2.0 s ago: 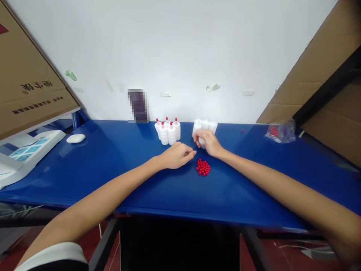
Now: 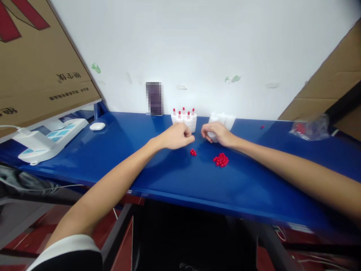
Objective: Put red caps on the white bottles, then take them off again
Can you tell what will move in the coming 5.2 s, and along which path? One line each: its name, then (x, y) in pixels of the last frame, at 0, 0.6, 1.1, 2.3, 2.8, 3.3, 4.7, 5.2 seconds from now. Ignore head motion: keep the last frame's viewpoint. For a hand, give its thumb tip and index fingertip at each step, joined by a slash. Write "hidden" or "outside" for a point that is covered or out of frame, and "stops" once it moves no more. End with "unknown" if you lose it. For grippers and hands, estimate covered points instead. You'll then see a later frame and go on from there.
left hand: (191, 139)/(183, 143) (197, 157)/(188, 152) (199, 156)/(189, 153) (197, 155)/(186, 157) (197, 150)/(188, 155) (198, 142)/(197, 146) (200, 141)/(195, 147) (200, 138)/(198, 143)
right hand: (205, 128)/(205, 138) (207, 126)/(207, 137) (206, 127)/(206, 137) (205, 127)/(206, 137) (198, 129)/(205, 142) (198, 140)/(202, 147) (200, 131)/(206, 143) (205, 120)/(204, 142)

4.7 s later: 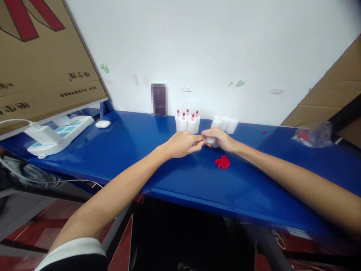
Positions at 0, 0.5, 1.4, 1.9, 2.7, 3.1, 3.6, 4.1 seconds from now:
right hand: (203, 133)/(208, 144) (208, 122)/(206, 143) (216, 117)/(207, 140) (218, 116)/(205, 136) (217, 117)/(206, 140) (215, 117)/(207, 141) (206, 127)/(207, 142) (201, 128)/(206, 142)

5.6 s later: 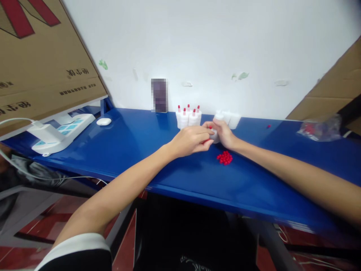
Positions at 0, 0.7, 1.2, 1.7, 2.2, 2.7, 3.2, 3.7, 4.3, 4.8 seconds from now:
white plastic bottle: (214, 135) (213, 135) (211, 138) hidden hidden hidden (187, 130) stops
white plastic bottle: hidden hidden hidden hidden hidden hidden hidden (223, 105) (217, 119) (217, 127)
left hand: (210, 140)/(206, 145) (195, 129)/(187, 136) (195, 130)/(187, 137) (203, 142)/(202, 142) (203, 141)/(203, 141) (207, 143)/(201, 143) (188, 116)/(176, 125) (189, 126)/(177, 131) (194, 127)/(181, 134) (203, 134)/(190, 139)
right hand: (213, 115)/(206, 133) (206, 127)/(206, 128) (203, 128)/(207, 143) (200, 140)/(202, 147) (200, 140)/(206, 147) (206, 141)/(213, 146) (213, 112)/(214, 121) (219, 93)/(218, 96) (217, 108)/(214, 108) (215, 116)/(213, 115)

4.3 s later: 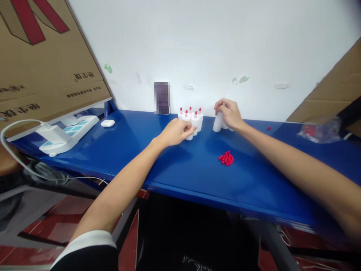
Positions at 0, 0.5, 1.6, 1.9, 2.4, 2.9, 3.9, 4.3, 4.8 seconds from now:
white plastic bottle: (218, 121) (218, 129) (211, 132) (211, 133) (213, 136) stops
left hand: (196, 128)/(183, 135) (204, 135)/(192, 141) (206, 126)/(198, 133) (209, 131)/(199, 135) (210, 135)/(204, 137) (213, 128)/(206, 134) (196, 119)/(185, 127) (211, 132)/(202, 134) (210, 131)/(208, 128)
right hand: (218, 110)/(215, 110) (216, 118)/(214, 117) (201, 135)/(203, 139) (203, 138)/(205, 140) (202, 132)/(211, 143) (211, 120)/(209, 139) (207, 121)/(209, 139) (205, 124)/(206, 139) (209, 121)/(209, 140)

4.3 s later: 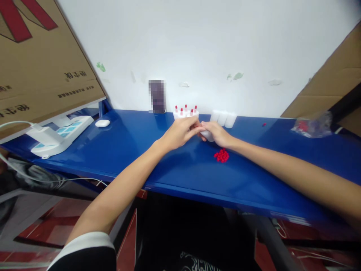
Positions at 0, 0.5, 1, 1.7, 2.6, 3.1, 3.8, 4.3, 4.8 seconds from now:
left hand: (206, 129)/(198, 132) (205, 128)/(203, 126) (204, 131)/(206, 129) (184, 117)/(184, 117) (206, 130)/(201, 128) (202, 131)/(206, 128) (186, 106)/(182, 113) (186, 108)/(184, 108) (187, 112)/(187, 117)
right hand: (200, 122)/(201, 137) (204, 118)/(204, 138) (199, 124)/(206, 138) (200, 123)/(202, 137) (199, 121)/(202, 136) (197, 130)/(206, 139) (200, 121)/(202, 138) (199, 122)/(197, 135) (201, 120)/(202, 133)

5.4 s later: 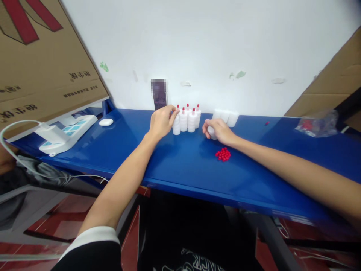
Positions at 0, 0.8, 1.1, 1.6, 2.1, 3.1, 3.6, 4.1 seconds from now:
left hand: (179, 111)/(177, 114) (172, 107)/(175, 107) (183, 119)/(188, 123) (217, 156)/(213, 150) (222, 157)/(210, 153) (224, 156)/(216, 150) (223, 156)/(216, 154) (221, 157)/(211, 156)

